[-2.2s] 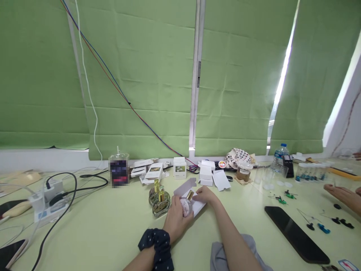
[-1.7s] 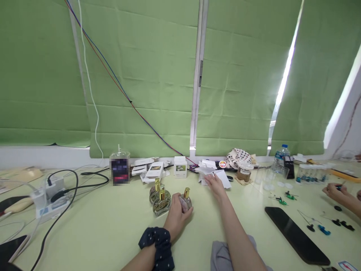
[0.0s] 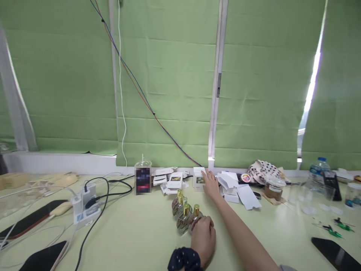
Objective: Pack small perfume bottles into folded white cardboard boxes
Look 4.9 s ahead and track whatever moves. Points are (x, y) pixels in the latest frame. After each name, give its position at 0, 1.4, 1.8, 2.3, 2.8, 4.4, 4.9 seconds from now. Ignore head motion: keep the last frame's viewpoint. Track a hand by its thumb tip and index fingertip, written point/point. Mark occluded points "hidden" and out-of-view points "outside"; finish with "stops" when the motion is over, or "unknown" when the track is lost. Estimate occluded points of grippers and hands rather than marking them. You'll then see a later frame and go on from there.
white printed perfume box: (199, 178) (222, 210) (222, 210) (223, 208) (223, 209) (227, 209) (220, 204)
left hand: (208, 228)/(214, 229) (227, 220)/(216, 200) (227, 222)/(217, 203) (226, 219)/(216, 202) (226, 220)/(215, 200) (227, 219)/(219, 201) (223, 218)/(210, 195)
right hand: (208, 186)/(202, 173) (231, 207)/(227, 197) (229, 207)/(226, 197) (235, 206)/(225, 200) (235, 206)/(230, 207) (231, 202)/(231, 200) (240, 190)/(235, 187)

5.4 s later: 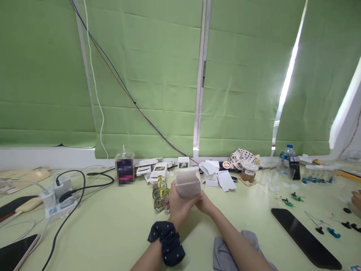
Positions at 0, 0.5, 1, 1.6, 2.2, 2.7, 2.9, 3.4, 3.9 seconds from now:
white printed perfume box: (187, 186) (177, 181) (176, 181) (176, 183) (180, 185) (180, 186) (181, 185) (185, 179) (185, 179)
clear perfume bottle with silver cap: (204, 190) (187, 202) stops
right hand: (189, 199)/(185, 191) (194, 188)/(191, 183) (192, 189)/(190, 182) (191, 188)/(192, 183) (192, 186)/(194, 181) (193, 186)/(193, 181) (194, 187)/(193, 183) (195, 184)/(195, 180) (201, 179)/(204, 173)

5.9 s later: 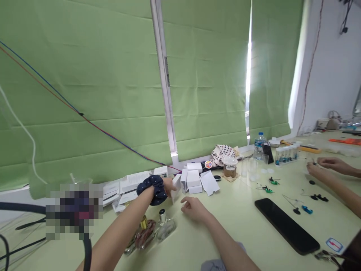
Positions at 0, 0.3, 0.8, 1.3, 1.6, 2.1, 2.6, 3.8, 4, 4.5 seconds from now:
pinkish perfume bottle with gold cap: (148, 236) (148, 236) (148, 236) (148, 236) (148, 236) (138, 246) (134, 240) (149, 220) (145, 221) (132, 225)
clear perfume bottle with silver cap: (166, 228) (166, 228) (166, 228) (166, 228) (166, 228) (143, 255) (136, 251) (155, 229) (145, 231) (145, 231)
white printed perfume box: hidden hidden (161, 174) (163, 169) (154, 164) (105, 214) (99, 255) (120, 252) outside outside
yellowish perfume bottle with gold cap: (137, 238) (137, 238) (137, 238) (137, 238) (137, 238) (139, 238) (134, 231) (146, 213) (133, 220) (133, 220)
yellowish perfume bottle with gold cap: (129, 228) (129, 228) (129, 228) (129, 228) (129, 230) (130, 234) (127, 224) (143, 208) (136, 211) (136, 211)
left hand: (177, 177)/(175, 174) (176, 178)/(173, 175) (166, 178)/(169, 169) (160, 168)/(162, 163) (150, 163)/(150, 154) (98, 208)/(98, 197) (90, 233)/(107, 221) (118, 242)/(120, 232) (121, 264)/(116, 254) outside/(140, 248)
right hand: (183, 210)/(180, 204) (181, 212)/(176, 199) (178, 215)/(174, 204) (181, 213)/(178, 206) (178, 220)/(174, 207) outside/(149, 215) outside/(144, 209) (161, 228)/(160, 207) (140, 252)/(140, 235) (138, 268)/(138, 240)

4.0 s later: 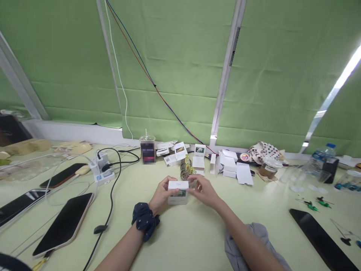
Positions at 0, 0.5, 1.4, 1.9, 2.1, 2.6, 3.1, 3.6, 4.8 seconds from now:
white printed perfume box: (178, 193) (180, 195) (185, 193) (169, 190) (168, 184) (172, 181) (174, 182) (177, 188) (179, 138)
white cardboard insert: hidden hidden hidden hidden hidden hidden hidden (175, 213) (179, 203)
left hand: (179, 190)/(175, 184) (186, 217)/(189, 188) (187, 209)/(187, 187) (175, 184)/(173, 176) (164, 174)/(168, 176) (171, 179)/(169, 179) (174, 180)/(170, 179) (180, 192)/(170, 176) (176, 147)/(171, 144)
right hand: (189, 189)/(189, 181) (191, 197)/(188, 183) (192, 199)/(193, 188) (190, 196)/(187, 185) (182, 210)/(180, 192) (185, 198)/(185, 189) (188, 198)/(192, 200) (184, 214)/(177, 193) (184, 195)/(187, 192)

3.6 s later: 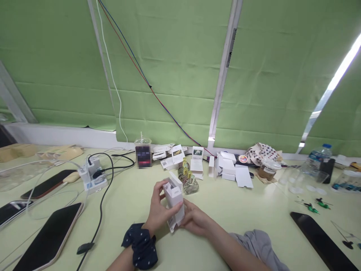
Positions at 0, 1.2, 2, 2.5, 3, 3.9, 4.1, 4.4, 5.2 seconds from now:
white printed perfume box: (174, 199) (176, 143) (172, 173) (172, 173) (172, 173) (172, 173) (172, 173) (172, 173) (172, 163)
white cardboard insert: (173, 224) (177, 211) (175, 201) (176, 200) (160, 186) (167, 190) (178, 198) (186, 196) (161, 159)
clear perfume bottle with silver cap: hidden hidden hidden hidden (185, 203) (193, 199) stops
left hand: (178, 200)/(167, 183) (173, 151)/(168, 148) (173, 189)/(171, 189) (171, 184)/(172, 185) (156, 179)/(155, 174) (167, 184)/(168, 181) (175, 191)/(175, 185) (178, 182)/(179, 180) (170, 168)/(165, 159)
right hand: (182, 224)/(175, 200) (182, 203)/(185, 198) (190, 195)/(185, 197) (191, 192)/(177, 200) (186, 201)/(187, 196) (192, 194)/(197, 180) (193, 192)/(190, 183) (194, 195)/(191, 182) (199, 174)/(195, 169)

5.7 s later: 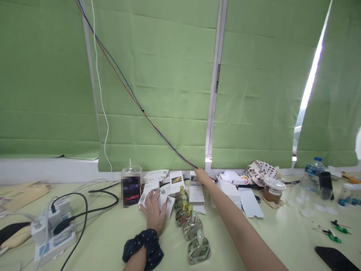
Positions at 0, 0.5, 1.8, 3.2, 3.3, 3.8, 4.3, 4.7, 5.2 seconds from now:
white printed perfume box: (167, 204) (175, 209) (175, 209) (175, 209) (175, 209) (175, 209) (175, 209) (175, 209) (174, 203)
white cardboard insert: (149, 196) (159, 208) (159, 208) (159, 208) (159, 208) (159, 208) (159, 208) (159, 208) (158, 201)
white printed perfume box: (195, 178) (202, 195) (207, 217) (177, 183) (177, 181) (187, 180) (200, 187) (169, 170) (174, 177)
white cardboard insert: hidden hidden hidden (216, 211) (217, 217) (218, 226) (223, 232) (223, 232) (220, 226)
left hand: (162, 201)/(159, 191) (194, 210)/(180, 185) (216, 241)/(194, 195) (173, 189)/(161, 177) (174, 188)/(160, 180) (191, 191)/(183, 191) (206, 193)/(198, 197) (169, 169)/(166, 179) (170, 195)/(163, 190)
right hand: (197, 177)/(194, 172) (214, 198)/(221, 189) (216, 205)/(213, 199) (230, 205)/(235, 202) (230, 209)/(235, 206) (229, 213)/(234, 214) (211, 211)/(214, 197) (221, 203)/(220, 201) (237, 228)/(232, 217)

